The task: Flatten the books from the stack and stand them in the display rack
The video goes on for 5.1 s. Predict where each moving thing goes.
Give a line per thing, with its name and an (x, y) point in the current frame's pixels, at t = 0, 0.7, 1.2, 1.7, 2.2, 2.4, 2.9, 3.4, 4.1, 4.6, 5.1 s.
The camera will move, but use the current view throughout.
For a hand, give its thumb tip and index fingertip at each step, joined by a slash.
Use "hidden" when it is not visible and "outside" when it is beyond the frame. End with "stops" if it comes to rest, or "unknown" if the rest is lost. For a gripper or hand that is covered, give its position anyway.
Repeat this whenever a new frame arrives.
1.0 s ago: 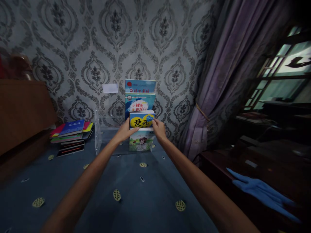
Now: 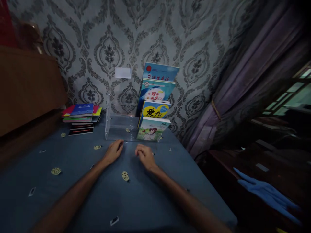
blue booklet with white lettering: (83, 109) (83, 109) (85, 107) (83, 109) (84, 115) (89, 140) (89, 148) (89, 148) (87, 152) (92, 163) (110, 176)
left hand: (122, 146)/(125, 144) (94, 126)/(98, 124) (91, 115)/(88, 110) (86, 117)/(87, 116) (83, 129)/(87, 128) (87, 141)/(88, 141) (90, 142)/(90, 135) (92, 139)/(91, 134) (91, 137)/(87, 136) (96, 144)/(91, 143) (111, 151)/(110, 149)
right hand: (139, 153)/(136, 157) (106, 162)/(104, 166) (106, 162)/(104, 166) (106, 162)/(104, 166) (107, 160)/(104, 165) (108, 158)/(105, 162) (108, 157)/(105, 161) (110, 156)/(106, 161) (111, 157)/(106, 160) (105, 163)/(99, 164) (109, 173)/(105, 169)

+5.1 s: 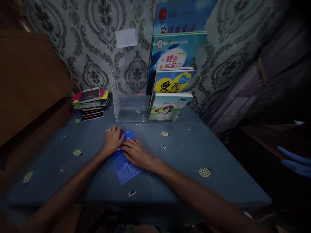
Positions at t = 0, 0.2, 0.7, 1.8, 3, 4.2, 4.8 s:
blue booklet with white lettering: (125, 157) (124, 157) (125, 157) (134, 155) stops
left hand: (124, 134)/(123, 132) (128, 133)/(131, 132) (123, 133)/(121, 134) (136, 137)/(141, 135) (126, 137)/(126, 132) (140, 144)/(143, 135) (143, 156)/(151, 149)
right hand: (123, 154)/(119, 151) (125, 155)/(120, 150) (125, 157)/(120, 148) (138, 142)/(134, 142) (145, 137)/(143, 133) (148, 137)/(141, 132) (148, 136)/(142, 131)

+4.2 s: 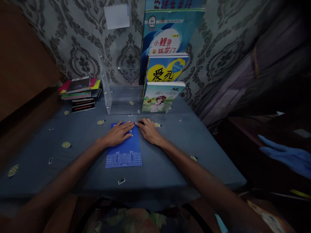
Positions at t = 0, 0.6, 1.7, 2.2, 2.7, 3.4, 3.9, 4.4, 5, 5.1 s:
left hand: (132, 134)/(135, 126) (134, 147)/(143, 140) (120, 151)/(123, 129) (115, 178)/(122, 148) (143, 190)/(152, 158) (153, 178)/(157, 150) (139, 156)/(142, 136) (129, 141)/(130, 125) (138, 177)/(148, 156) (136, 182)/(147, 158)

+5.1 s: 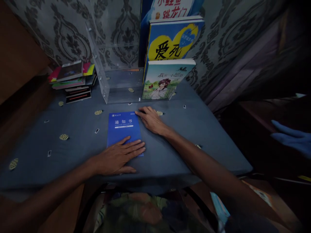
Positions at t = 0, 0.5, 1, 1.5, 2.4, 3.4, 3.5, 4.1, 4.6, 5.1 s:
blue booklet with white lettering: (124, 133) (124, 135) (124, 134) (123, 135) (119, 136) (124, 139) (125, 139) (132, 123) (170, 73) (183, 64)
left hand: (138, 173)/(149, 149) (120, 125)/(123, 114) (120, 122)/(122, 112) (120, 122)/(123, 113) (119, 123)/(121, 114) (116, 113)/(111, 109) (114, 118)/(111, 112) (118, 115)/(118, 107) (146, 77)/(151, 78) (157, 69)/(163, 68)
right hand: (141, 117)/(134, 112) (140, 117)/(133, 112) (141, 117)/(134, 112) (136, 128)/(129, 124) (141, 155)/(128, 151) (126, 127)/(126, 121) (128, 127)/(128, 120) (139, 111)/(141, 114) (185, 78)/(177, 82) (194, 70)/(187, 76)

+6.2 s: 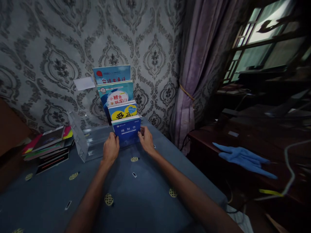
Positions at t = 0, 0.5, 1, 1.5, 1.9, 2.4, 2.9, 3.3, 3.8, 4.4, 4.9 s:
left hand: (116, 137)/(117, 138) (116, 137)/(115, 136) (117, 138)/(115, 137) (117, 141)/(116, 138) (104, 154)/(105, 146) (77, 162)/(80, 157) (67, 145)/(63, 138) (67, 138)/(60, 134) (62, 142)/(59, 140) (56, 146)/(58, 143) (51, 150)/(57, 140)
right hand: (139, 132)/(138, 129) (141, 134)/(136, 129) (141, 134)/(136, 131) (141, 137)/(138, 131) (134, 145)/(136, 146) unknown

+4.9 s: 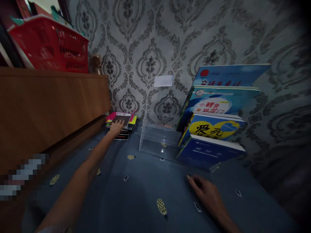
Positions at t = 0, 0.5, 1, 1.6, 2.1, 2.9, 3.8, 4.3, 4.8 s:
dark brown booklet: (121, 121) (118, 139) (117, 161) (123, 171) (139, 189) (163, 213) stops
left hand: (120, 127)/(125, 121) (116, 152)/(122, 143) (120, 147)/(120, 141) (125, 155)/(124, 148) (139, 167)/(139, 158) (162, 179)/(163, 171) (162, 180)/(164, 172) (171, 193)/(173, 179) (161, 190)/(161, 174)

